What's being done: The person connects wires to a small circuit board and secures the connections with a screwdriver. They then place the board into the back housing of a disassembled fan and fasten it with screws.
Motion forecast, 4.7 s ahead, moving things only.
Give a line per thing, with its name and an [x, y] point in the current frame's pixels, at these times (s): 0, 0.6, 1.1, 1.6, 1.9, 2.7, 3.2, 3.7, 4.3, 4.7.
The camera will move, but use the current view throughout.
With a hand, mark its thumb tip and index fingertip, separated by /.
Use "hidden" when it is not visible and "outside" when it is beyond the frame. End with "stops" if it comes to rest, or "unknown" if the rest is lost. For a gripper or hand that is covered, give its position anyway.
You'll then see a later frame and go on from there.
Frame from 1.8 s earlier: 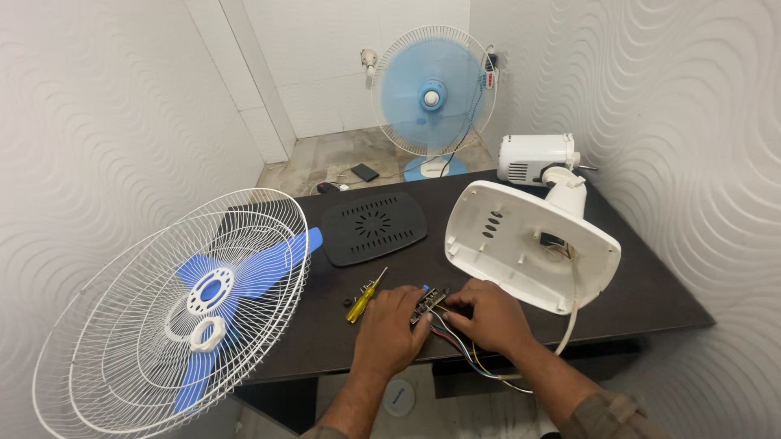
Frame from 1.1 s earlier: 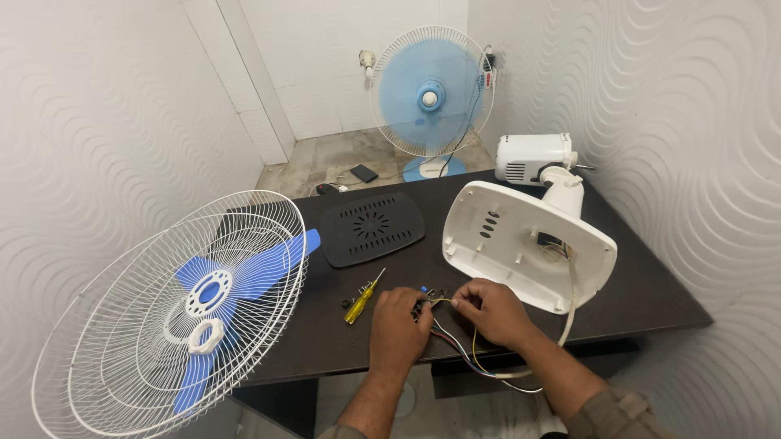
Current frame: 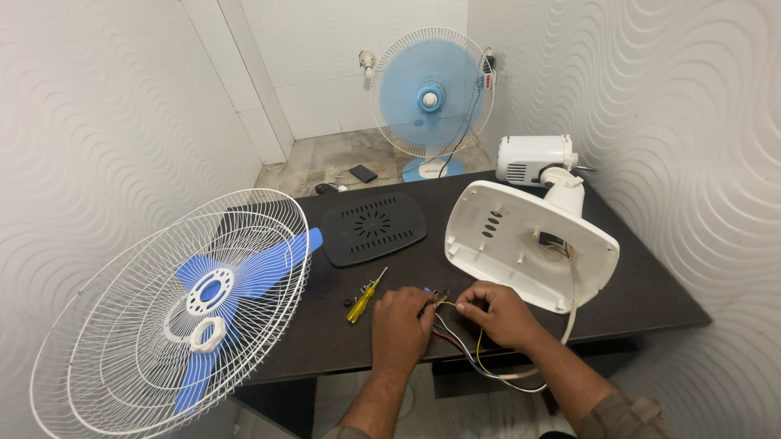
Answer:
left hand: [433, 306]/[432, 300] [435, 309]/[425, 286] [431, 307]/[427, 302] [421, 302]/[409, 279] [423, 300]/[408, 292] [435, 309]/[424, 283] [429, 309]/[414, 279] [400, 302]/[395, 290] [418, 317]/[408, 297] [419, 318]/[409, 297]
right hand: [458, 307]/[461, 307] [457, 311]/[463, 309] [456, 310]/[462, 309] [456, 313]/[454, 294] [459, 310]/[455, 293] [458, 311]/[454, 294] [457, 311]/[457, 297] [457, 305]/[457, 298] [450, 320]/[442, 311] [451, 319]/[445, 310]

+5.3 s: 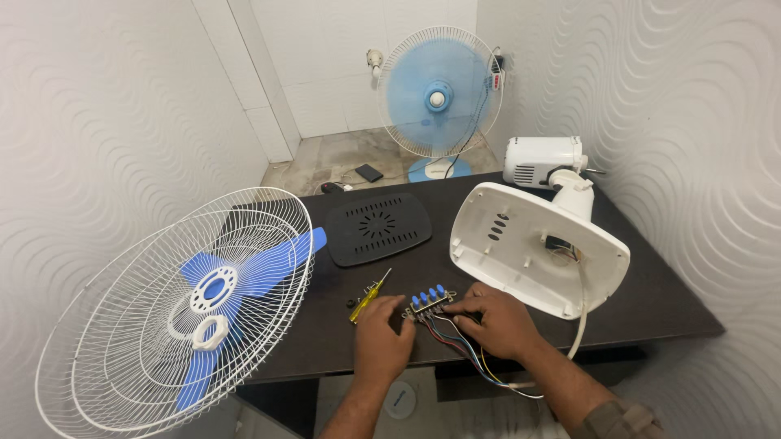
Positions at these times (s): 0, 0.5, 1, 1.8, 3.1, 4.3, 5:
yellow screwdriver: [367, 299] [371, 295] [373, 299] [450, 318] [480, 275] [473, 279] [470, 278]
left hand: [410, 316]/[402, 296] [363, 306]/[353, 291] [372, 312]/[360, 305] [452, 344]/[433, 309] [425, 320]/[415, 305] stops
right hand: [456, 322]/[447, 310] [462, 319]/[453, 306] [465, 315]/[459, 304] [465, 312]/[462, 299] [461, 285]/[496, 248] [457, 292]/[488, 258] [457, 293]/[484, 253]

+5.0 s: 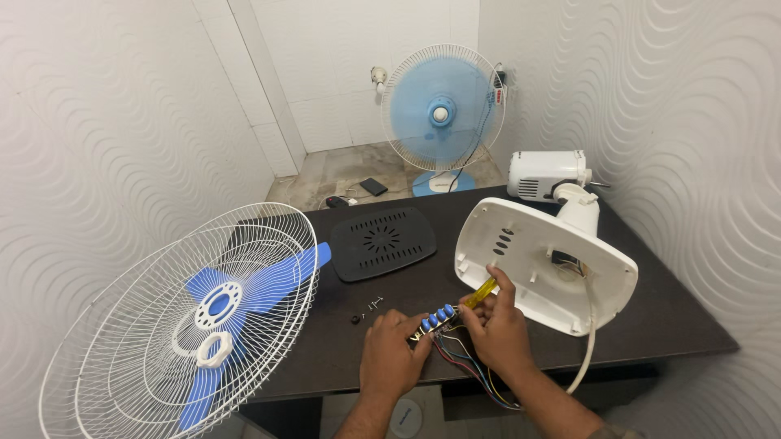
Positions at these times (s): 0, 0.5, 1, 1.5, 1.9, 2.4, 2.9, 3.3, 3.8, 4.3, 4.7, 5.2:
yellow screwdriver: [478, 295] [473, 292] [474, 291] [479, 294] [478, 296] [481, 294] [486, 294] [487, 294] [490, 292] [488, 298] [485, 301] [465, 313]
left hand: [430, 337]/[427, 319] [431, 335]/[425, 317] [429, 337]/[425, 318] [428, 336]/[425, 318] [429, 335]/[425, 317] [430, 334]/[426, 315] [429, 335]/[424, 318] [429, 334]/[424, 317] [429, 333]/[421, 317] [418, 323]/[413, 315] [417, 321]/[414, 312] [423, 325]/[418, 309]
right hand: [464, 308]/[491, 268] [462, 307]/[484, 265] [469, 309]/[487, 264] [468, 307]/[494, 272] [467, 309]/[488, 271] [469, 305]/[492, 273] [473, 303]/[499, 274] [473, 301]/[498, 274] [477, 298]/[505, 273] [478, 297]/[491, 289] [473, 303]/[488, 288] [456, 320]/[458, 308]

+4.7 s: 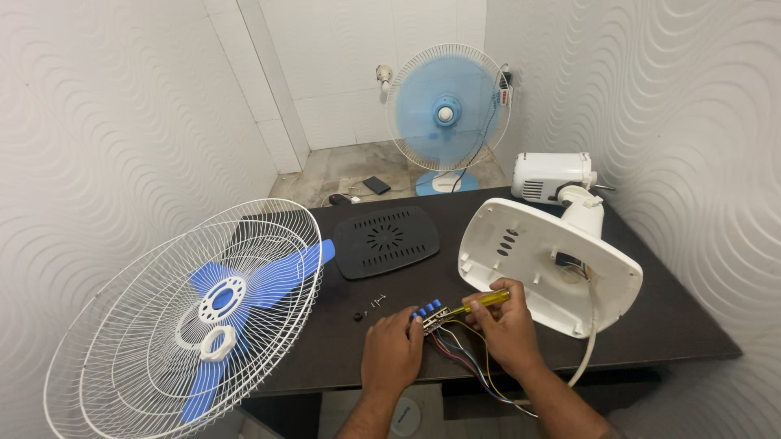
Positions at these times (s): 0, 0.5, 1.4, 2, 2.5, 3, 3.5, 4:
switch board with blue buttons: [431, 316] [431, 314] [432, 315] [428, 312] [429, 312] [418, 320] [430, 343] [425, 327]
yellow screwdriver: [486, 301] [466, 313] [468, 309] [503, 295] [500, 297] [483, 316] [474, 334] [488, 320]
left hand: [419, 319]/[415, 310] [425, 323]/[419, 307] [436, 337]/[422, 308] [427, 322]/[417, 315] [411, 314]/[416, 333] [424, 318]/[407, 336] [425, 317]/[405, 347] [404, 311]/[405, 334]
right hand: [474, 302]/[490, 288] [457, 319]/[460, 307] [458, 315]/[462, 305] [505, 287]/[505, 285] [489, 296]/[487, 291] [461, 314]/[458, 308] [446, 353]/[454, 318] [462, 314]/[463, 307]

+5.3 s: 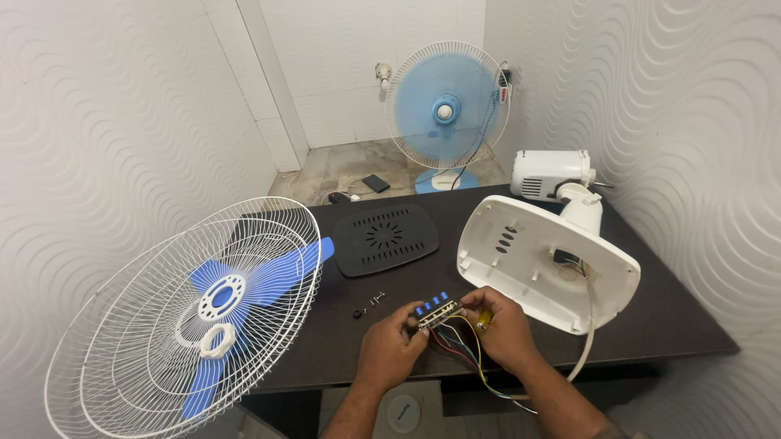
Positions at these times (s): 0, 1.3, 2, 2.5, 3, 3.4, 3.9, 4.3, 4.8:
switch board with blue buttons: [436, 310] [416, 303] [419, 300] [419, 304] [427, 309] [437, 303] stops
yellow screwdriver: [483, 318] [565, 323] [544, 283] [581, 326] [611, 301] [603, 305] stops
white fan base housing with motor: [548, 259] [548, 259] [548, 259] [548, 259] [530, 258] stops
white cable with colored wires: [519, 396] [519, 396] [519, 396] [519, 396] [519, 396] [519, 396] [540, 375] [519, 334] [538, 317]
left hand: [424, 334]/[421, 305] [423, 320]/[399, 306] [425, 322]/[401, 311] [418, 318]/[398, 297] [424, 323]/[388, 289] [470, 352]/[449, 324] [515, 396]/[515, 376] [507, 342]/[503, 337] [537, 321]/[528, 317]
right hand: [462, 312]/[463, 305] [543, 300]/[565, 304] [552, 280]/[541, 258] [560, 313]/[565, 302] [581, 289]/[594, 285] [576, 291]/[577, 284] [571, 296]/[576, 286] [562, 305]/[578, 283] [551, 304]/[578, 292]

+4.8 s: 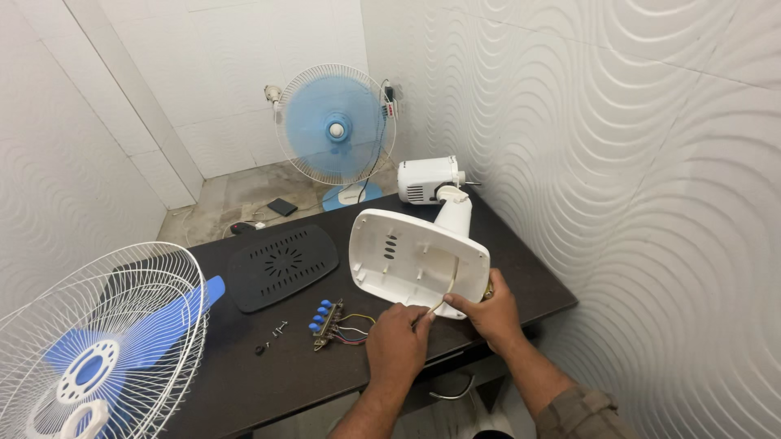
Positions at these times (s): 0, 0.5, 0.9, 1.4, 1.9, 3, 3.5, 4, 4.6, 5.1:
switch board with blue buttons: [326, 322] [326, 322] [326, 322] [326, 322] [326, 322] [326, 322] [326, 322] [319, 329] [314, 333] [348, 315]
white cable with colored wires: [432, 311] [424, 320] [423, 306] [427, 285] [437, 282] [430, 254] [433, 274] [418, 328] stops
left hand: [432, 315]/[426, 313] [412, 332]/[407, 322] [414, 317]/[408, 319] [415, 298]/[410, 303] [435, 299]/[424, 313] [417, 276]/[409, 295] [430, 303]/[407, 284] [340, 321]/[312, 307] [326, 341]/[304, 321] [358, 316]/[340, 296]
right hand: [446, 296]/[469, 280] [451, 288]/[470, 279] [441, 296]/[468, 278] [447, 285]/[468, 278] [448, 285]/[470, 280] [452, 286]/[470, 283] [453, 285]/[471, 281] [452, 285]/[473, 282] [453, 292]/[471, 284] [465, 310]/[465, 274]

